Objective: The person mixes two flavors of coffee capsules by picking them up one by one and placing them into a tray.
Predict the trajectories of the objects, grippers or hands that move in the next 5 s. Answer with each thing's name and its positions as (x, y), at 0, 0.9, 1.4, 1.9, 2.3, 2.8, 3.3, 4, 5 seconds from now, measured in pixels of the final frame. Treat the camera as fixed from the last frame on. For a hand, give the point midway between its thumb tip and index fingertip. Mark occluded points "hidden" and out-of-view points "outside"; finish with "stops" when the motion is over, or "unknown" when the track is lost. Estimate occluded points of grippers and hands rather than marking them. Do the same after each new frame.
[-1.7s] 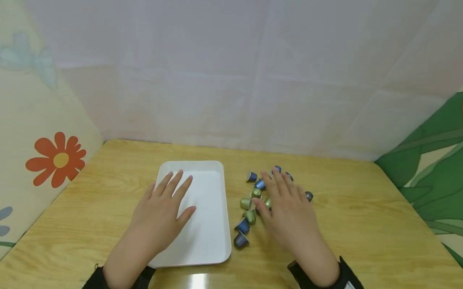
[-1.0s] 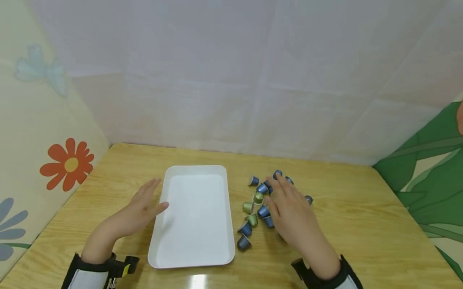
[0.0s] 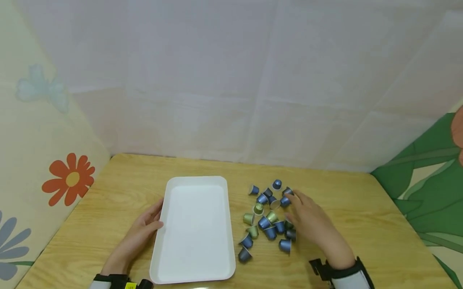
dark gray coffee capsule: hidden (302, 212) (301, 214) (303, 212) (295, 205) (270, 192) (254, 188) (229, 179) (218, 191)
right hand: (294, 205) (309, 214) (311, 216) (313, 215) (309, 208) (280, 196) (266, 190) (237, 181) (227, 192)

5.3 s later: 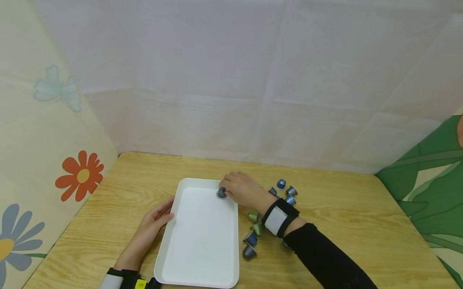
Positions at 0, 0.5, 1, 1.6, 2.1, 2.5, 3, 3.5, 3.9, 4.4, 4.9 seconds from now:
right hand: (233, 191) (234, 189) (243, 196) (272, 219) (286, 236) (293, 245) (294, 252) (293, 254) (293, 254) (289, 253) (271, 244)

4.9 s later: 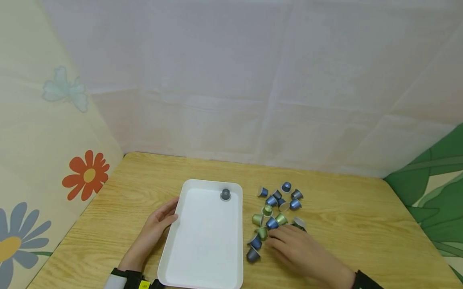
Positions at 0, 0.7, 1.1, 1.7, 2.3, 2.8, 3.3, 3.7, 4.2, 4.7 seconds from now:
blue coffee capsule: hidden hidden (250, 221) (236, 211) hidden hidden hidden (230, 213) stops
right hand: (276, 248) (261, 236) (254, 222) (241, 212) (234, 207) (231, 209) (233, 208) (231, 203) (236, 206) (256, 210)

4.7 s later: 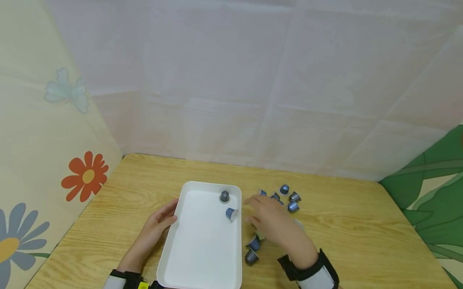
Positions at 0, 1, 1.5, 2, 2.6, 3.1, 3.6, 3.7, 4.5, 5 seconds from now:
green coffee capsule: hidden hidden (297, 224) (295, 222) (296, 220) (287, 214) (272, 216) (268, 216) (227, 243) (225, 252)
right hand: (255, 212) (296, 217) (301, 221) (300, 225) (303, 224) (294, 216) (276, 218) (271, 218) (234, 246) (232, 257)

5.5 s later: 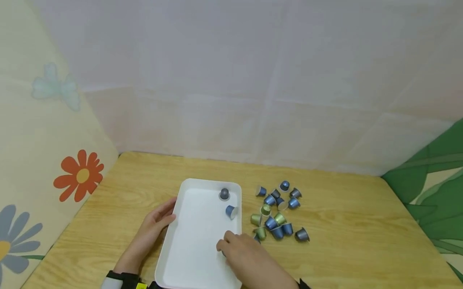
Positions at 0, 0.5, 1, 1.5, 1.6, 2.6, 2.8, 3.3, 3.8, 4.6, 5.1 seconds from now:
right hand: (234, 265) (227, 274) (221, 270) (219, 270) (220, 269) (230, 280) outside (262, 279) (288, 263) (314, 248) (309, 240)

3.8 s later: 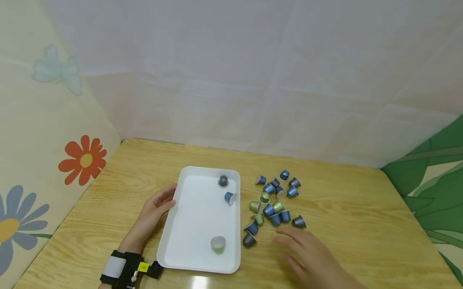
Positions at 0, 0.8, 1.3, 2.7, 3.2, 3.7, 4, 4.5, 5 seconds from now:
dark gray coffee capsule: (299, 222) (299, 222) (298, 225) (302, 232) (289, 240) (277, 243) (265, 242) (244, 239) (224, 234)
right hand: (284, 249) (310, 236) (306, 228) (306, 233) (294, 244) (281, 247) (268, 248) (251, 241) (229, 238)

